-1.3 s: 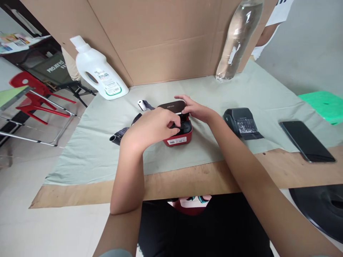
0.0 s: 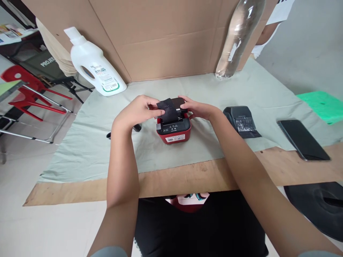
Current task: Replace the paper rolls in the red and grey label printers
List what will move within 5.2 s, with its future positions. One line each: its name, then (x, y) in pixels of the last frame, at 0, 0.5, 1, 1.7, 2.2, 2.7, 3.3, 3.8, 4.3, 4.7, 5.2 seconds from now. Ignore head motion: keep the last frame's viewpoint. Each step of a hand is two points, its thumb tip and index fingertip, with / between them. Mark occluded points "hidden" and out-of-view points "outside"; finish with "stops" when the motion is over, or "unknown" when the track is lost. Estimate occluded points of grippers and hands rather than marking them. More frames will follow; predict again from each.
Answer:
red label printer: (174, 123) (173, 122) (173, 122) (182, 110) (221, 84) (221, 88) stops
grey label printer: (239, 120) (239, 120) (239, 120) (239, 120) (239, 120) (239, 120) (213, 114) (176, 130) stops
left hand: (165, 113)/(162, 117) (161, 115)/(159, 105) (164, 122)/(158, 101) (189, 124)/(168, 91) unknown
right hand: (179, 108)/(175, 98) (180, 114)/(174, 104) (180, 115)/(175, 105) (191, 121)/(186, 91) (229, 86)/(227, 68) (251, 86)/(240, 90) (225, 92)/(209, 96) (183, 116)/(180, 110) (186, 116)/(184, 108) stops

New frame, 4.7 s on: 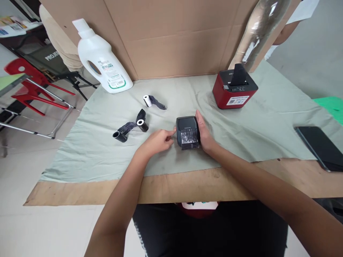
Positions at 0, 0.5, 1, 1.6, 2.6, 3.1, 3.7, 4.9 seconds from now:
grey label printer: (188, 132) (188, 131) (187, 131) (187, 131) (186, 123) stops
black paper roll with white-streaked tail: (188, 136) (188, 136) (188, 136) (188, 136) (188, 136) (187, 132) (151, 109) (134, 112)
left hand: (169, 141)/(177, 133) (171, 133)/(177, 125) (171, 133)/(179, 124) (177, 122)/(175, 117) (175, 121)/(176, 117) (183, 126)/(184, 125) (155, 114)/(148, 106) (140, 115)/(130, 111)
right hand: (199, 118)/(195, 108) (199, 118)/(196, 108) (199, 118)/(196, 107) (197, 117)/(194, 108) (192, 117)/(187, 107) stops

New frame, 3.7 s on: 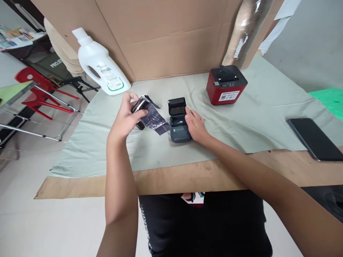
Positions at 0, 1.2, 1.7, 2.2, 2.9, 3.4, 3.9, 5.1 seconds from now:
black paper roll with white-streaked tail: (141, 106) (128, 112) (143, 114) (145, 117) stops
black paper roll with white core: (140, 126) (140, 126) (140, 126) (140, 126) (140, 126) (122, 113) (156, 111) (174, 120)
left hand: (148, 112)/(141, 104) (135, 114)/(126, 111) (146, 117)/(144, 111) (145, 119)/(146, 114) (129, 117)/(127, 121) (126, 110)/(121, 110) (159, 115)/(153, 106) (178, 127)/(173, 111)
right hand: (187, 114)/(183, 107) (186, 114)/(182, 107) (186, 114)/(183, 107) (186, 114)/(183, 107) (186, 114)/(183, 107) (186, 114)/(183, 107) (186, 114)/(183, 108) (194, 122)/(193, 117)

